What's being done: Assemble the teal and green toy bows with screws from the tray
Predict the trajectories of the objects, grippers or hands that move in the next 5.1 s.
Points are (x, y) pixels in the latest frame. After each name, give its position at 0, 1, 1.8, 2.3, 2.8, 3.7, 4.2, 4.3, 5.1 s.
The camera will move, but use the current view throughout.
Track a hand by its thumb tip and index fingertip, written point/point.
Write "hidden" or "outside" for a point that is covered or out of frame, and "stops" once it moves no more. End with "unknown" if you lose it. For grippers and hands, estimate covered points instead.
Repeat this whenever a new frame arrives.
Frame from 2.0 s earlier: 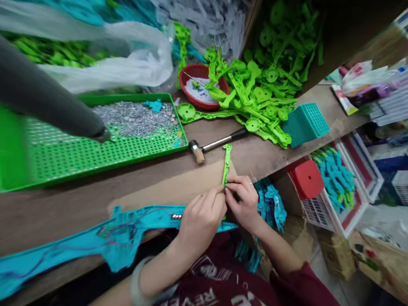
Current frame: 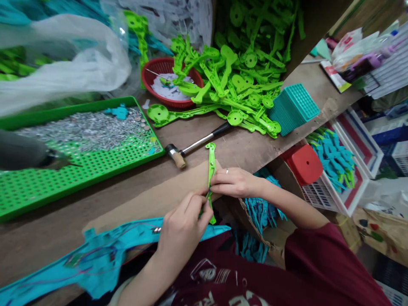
green bow limb base half: (211, 178) (209, 187) (210, 180) (209, 190) (205, 188) (205, 183) (201, 183) (201, 183) (199, 191)
left hand: (205, 200)/(207, 208) (200, 202)/(204, 209) (203, 205)/(208, 209) (198, 215)/(201, 214) (192, 235)/(188, 233) (187, 235)/(190, 234) (181, 226)/(182, 234) (180, 225)/(182, 233) (164, 230)/(168, 240)
right hand: (214, 192)/(210, 193) (209, 193)/(211, 192) (209, 193)/(213, 191) (209, 193)/(211, 192) (206, 208)/(212, 203) (198, 206)/(203, 206) (192, 215)/(196, 212) (195, 218)/(196, 215) (180, 244)/(182, 229)

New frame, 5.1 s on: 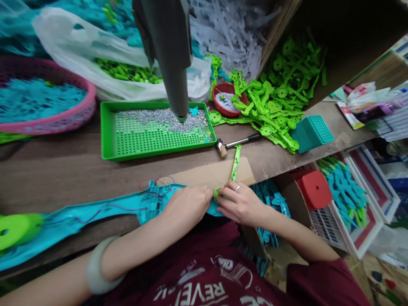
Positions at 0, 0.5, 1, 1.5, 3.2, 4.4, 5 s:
clear plastic blade insert: hidden hidden hidden hidden (266, 47) (237, 174) (233, 173)
left hand: (205, 197)/(204, 206) (197, 195)/(195, 203) (201, 192)/(201, 196) (203, 190)/(202, 195) (199, 204)/(212, 195) (209, 202)/(214, 197) (206, 205)/(215, 197)
right hand: (215, 209)/(215, 201) (215, 204)/(221, 207) (216, 206)/(208, 198) (215, 206)/(207, 197) (298, 11)/(282, 41) (230, 175)/(234, 171) (241, 164)/(239, 158)

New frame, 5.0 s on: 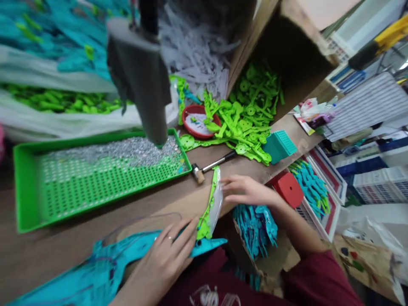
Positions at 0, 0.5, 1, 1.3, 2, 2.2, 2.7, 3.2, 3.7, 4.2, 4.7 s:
green bow limb base half: (210, 207) (205, 198) (205, 198) (205, 198) hidden hidden hidden hidden (208, 196) stops
green bow limb cover half: hidden hidden (195, 193) (218, 238) (207, 202) (208, 203) (205, 206) (204, 207) (199, 185) (184, 184) (185, 186)
small mallet: (212, 165) (212, 165) (212, 165) (212, 165) (212, 165) (212, 165) (204, 165) (214, 148) stops
right hand: (224, 191)/(220, 184) (249, 96)/(252, 98) (223, 234)/(221, 228) (250, 278)/(241, 273) (217, 179)/(216, 174) (215, 180)/(213, 181) (211, 163)/(211, 165) (221, 147)/(219, 144) (222, 181)/(222, 171) (217, 183)/(212, 175) (214, 187)/(205, 177)

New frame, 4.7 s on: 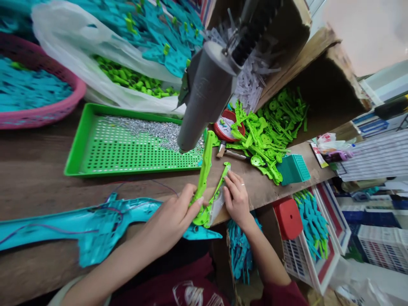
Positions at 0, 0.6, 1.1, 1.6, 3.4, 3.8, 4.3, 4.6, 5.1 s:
green bow limb base half: (216, 193) hidden hidden hidden (216, 206) (216, 206) (217, 203) hidden hidden
green bow limb cover half: (203, 178) (224, 184) (218, 185) (217, 188) (218, 270) (245, 229) (241, 200) (220, 195) (219, 199)
left hand: (202, 198)/(198, 203) (218, 212)/(218, 212) (213, 207)/(212, 208) (209, 207)/(208, 210) unknown
right hand: (225, 188)/(220, 176) (243, 210)/(249, 195) (225, 183)/(228, 172) (224, 185)/(221, 177) (244, 270)/(236, 259) (233, 256)/(234, 241) (221, 240)/(223, 214) (208, 236)/(208, 209) (234, 178)/(237, 172)

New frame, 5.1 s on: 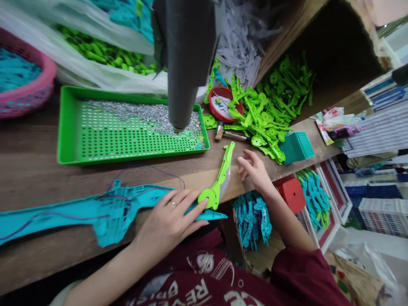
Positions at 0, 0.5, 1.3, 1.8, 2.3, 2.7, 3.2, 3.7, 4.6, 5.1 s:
gray electric screwdriver: (186, 58) (186, 58) (186, 58) (186, 58) (186, 58) (186, 58) (209, 16) (211, 87) (246, 167) (271, 221)
left hand: (204, 216)/(206, 205) (214, 207)/(212, 199) (218, 195)/(217, 193) (212, 218)/(222, 206) (213, 209)/(220, 201) (213, 220)/(219, 209) (179, 166)/(191, 148) (154, 145)/(167, 132) (199, 214)/(212, 198) (201, 212)/(212, 197)
right hand: (233, 159)/(236, 153) (235, 154)/(231, 155) (228, 167)/(223, 169) (224, 163)/(230, 170) (219, 162)/(231, 172) (227, 124)/(228, 110) (164, 75)/(176, 42) (174, 100)/(183, 88) unknown

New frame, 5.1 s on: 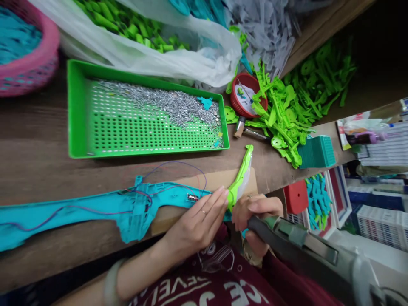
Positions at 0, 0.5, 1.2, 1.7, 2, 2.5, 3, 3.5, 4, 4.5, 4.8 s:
green bow limb cover half: (240, 178) (227, 177) (223, 179) (223, 178) (224, 175) (225, 177) (222, 177) (224, 174) (224, 174) (231, 174) (243, 203)
clear plastic blade insert: (245, 181) (238, 181) (229, 180) (230, 180) (229, 181) (231, 181) (229, 179) (229, 178) (230, 178) (236, 178) hidden
gray electric screwdriver: (309, 255) (324, 115) (250, 88) (347, 110) (312, 179) (335, 124) (251, 81) (317, 118) (286, 110) (298, 29) hidden
left hand: (218, 216)/(230, 200) (210, 209)/(222, 192) (208, 217)/(221, 199) (205, 221)/(218, 201) (203, 222)/(216, 203) (205, 220)/(219, 202) (206, 217)/(217, 199) (200, 220)/(214, 201) (201, 219)/(216, 201) (222, 212)/(229, 195) (237, 210)/(243, 198)
right hand: (245, 237)/(246, 212) (224, 121)/(214, 125) (197, 99)/(206, 95) (264, 118)/(268, 100) (258, 179)/(273, 158) (257, 141)/(259, 115) (204, 89)/(212, 88) (282, 116)/(280, 112) (252, 120)/(254, 111) (236, 63)/(239, 53) (117, 197)/(61, 200)

